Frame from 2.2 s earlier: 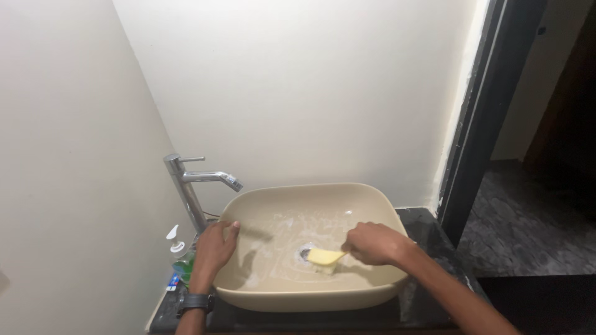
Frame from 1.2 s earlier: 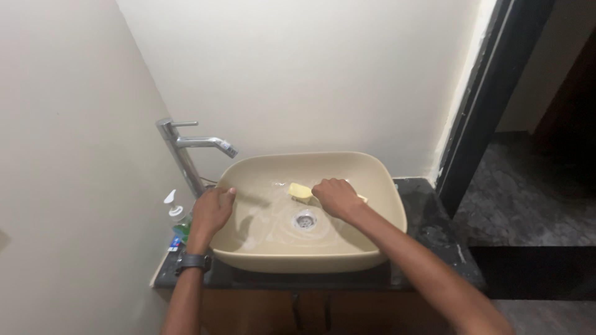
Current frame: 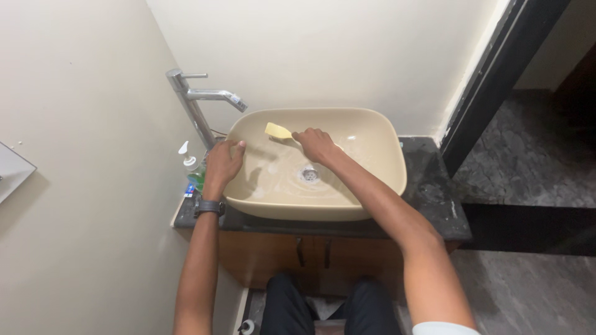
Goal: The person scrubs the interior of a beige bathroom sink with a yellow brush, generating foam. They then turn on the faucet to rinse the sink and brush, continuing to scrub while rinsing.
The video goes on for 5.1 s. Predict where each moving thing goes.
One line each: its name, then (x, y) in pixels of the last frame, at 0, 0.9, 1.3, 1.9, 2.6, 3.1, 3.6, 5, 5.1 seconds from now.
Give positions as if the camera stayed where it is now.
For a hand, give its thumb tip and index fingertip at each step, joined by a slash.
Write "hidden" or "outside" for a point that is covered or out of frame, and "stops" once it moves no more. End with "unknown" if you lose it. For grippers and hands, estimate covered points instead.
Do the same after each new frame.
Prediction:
yellow scrub brush: (279, 132) (305, 136) (317, 148) (343, 142) (345, 167) (332, 155) (325, 159) (308, 148) (318, 163)
right hand: (308, 146)/(291, 138) (333, 142)/(317, 138) (347, 150)/(335, 145) (373, 147)/(359, 143) (382, 161)/(368, 156) (363, 152)/(351, 151) (356, 154)/(345, 151) (329, 150)/(325, 150) (337, 160)/(336, 161)

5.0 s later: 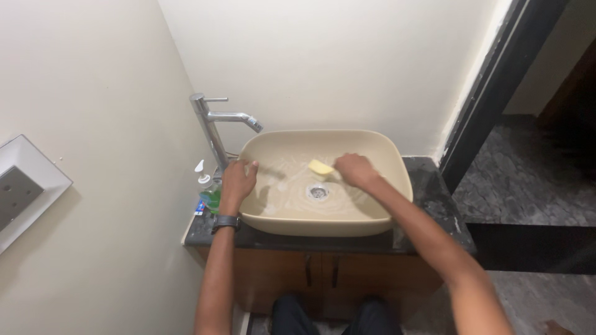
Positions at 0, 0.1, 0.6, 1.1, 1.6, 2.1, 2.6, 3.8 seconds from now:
yellow scrub brush: (321, 168) (332, 182) (334, 176) (280, 175) (273, 177) (269, 192) (275, 184) (297, 171)
left hand: (255, 164)/(247, 163) (255, 164)/(247, 164) (256, 163)/(248, 162) (254, 161)/(248, 162) (253, 156)/(247, 161) (254, 156)/(247, 160) (258, 159)/(253, 159) (276, 183)/(275, 170)
right hand: (343, 170)/(338, 170) (350, 180)/(349, 180) (353, 176)/(349, 177) (304, 176)/(296, 175) (299, 175)/(287, 174) (295, 197)/(289, 197) (302, 183)/(291, 183) (341, 145)/(352, 130)

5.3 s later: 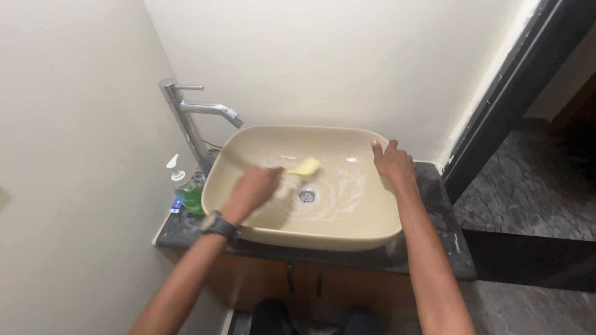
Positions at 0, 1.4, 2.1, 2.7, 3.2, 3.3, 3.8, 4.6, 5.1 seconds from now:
yellow scrub brush: (306, 168) (310, 172) (308, 169) (287, 160) (348, 167) (317, 161) (356, 164) (368, 190) (359, 162)
left hand: (278, 176)/(283, 169) (284, 177)/(285, 177) (282, 177)/(280, 180) (271, 166)/(270, 169) (321, 173)/(321, 171) (295, 162)/(296, 164) (332, 169)/(331, 168) (334, 192)/(335, 192) (333, 161)/(332, 167)

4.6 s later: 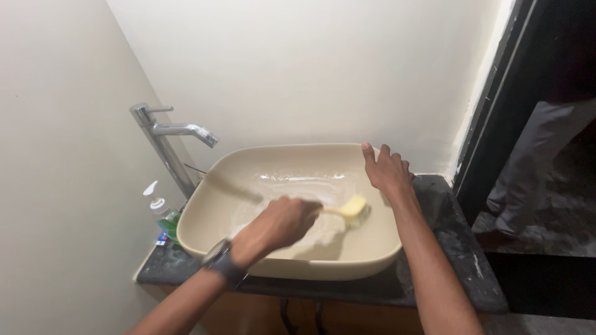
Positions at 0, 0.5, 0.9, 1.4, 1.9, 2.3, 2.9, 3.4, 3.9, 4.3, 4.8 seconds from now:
yellow scrub brush: (352, 208) (343, 179) (345, 192) (347, 224) (344, 226) (329, 191) (309, 180) (284, 189) (328, 227) (233, 202) (261, 204)
left hand: (313, 212)/(316, 212) (314, 178)/(315, 185) (313, 198)/(320, 198) (303, 217)/(312, 211) (299, 221)/(312, 213) (306, 193)/(311, 190) (277, 177)/(285, 175) (250, 200)/(257, 190) (278, 231)/(290, 218) (204, 214)/(209, 204) (230, 206)/(234, 203)

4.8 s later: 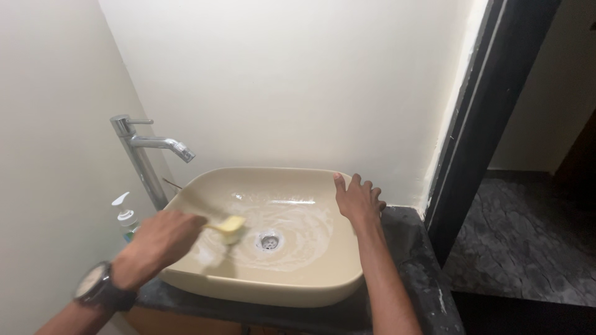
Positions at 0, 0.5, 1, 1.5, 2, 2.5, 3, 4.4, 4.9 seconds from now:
yellow scrub brush: (230, 227) (245, 210) (279, 225) (253, 215) (287, 204) (270, 213) (227, 215) (207, 237) (242, 218)
left hand: (196, 227)/(202, 224) (215, 218)/(224, 212) (245, 228)/(252, 220) (259, 218)/(248, 197) (238, 222)/(230, 196) (206, 215)/(186, 195) (200, 207)/(185, 194) (196, 202)/(183, 194) (189, 200)/(186, 194)
right hand: (338, 175)/(355, 180) (337, 175)/(355, 179) (339, 172)/(357, 175) (258, 194)/(263, 204) (301, 216)/(298, 210) (293, 221)/(287, 215) (256, 220)/(247, 213) (246, 235)/(235, 230) (271, 219)/(261, 214)

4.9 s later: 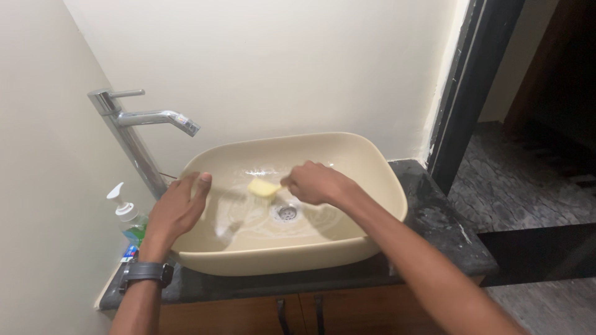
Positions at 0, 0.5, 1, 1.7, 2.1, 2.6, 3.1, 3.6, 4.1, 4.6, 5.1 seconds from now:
yellow scrub brush: (264, 189) (241, 194) (247, 196) (291, 177) (289, 175) (274, 197) (284, 186) (276, 198) (279, 195) (277, 189) (252, 192)
left hand: (208, 175)/(195, 174) (210, 177)/(200, 174) (217, 181)/(198, 175) (220, 188)/(198, 181) stops
right hand: (296, 185)/(281, 182) (275, 192)/(261, 189) (280, 194)/(265, 193) (313, 181)/(301, 176) (313, 181)/(307, 183) (307, 203)/(294, 197) (314, 195)/(303, 195) (315, 198)/(300, 194) (311, 198)/(301, 195) (304, 194)/(296, 192) (286, 192)/(274, 189)

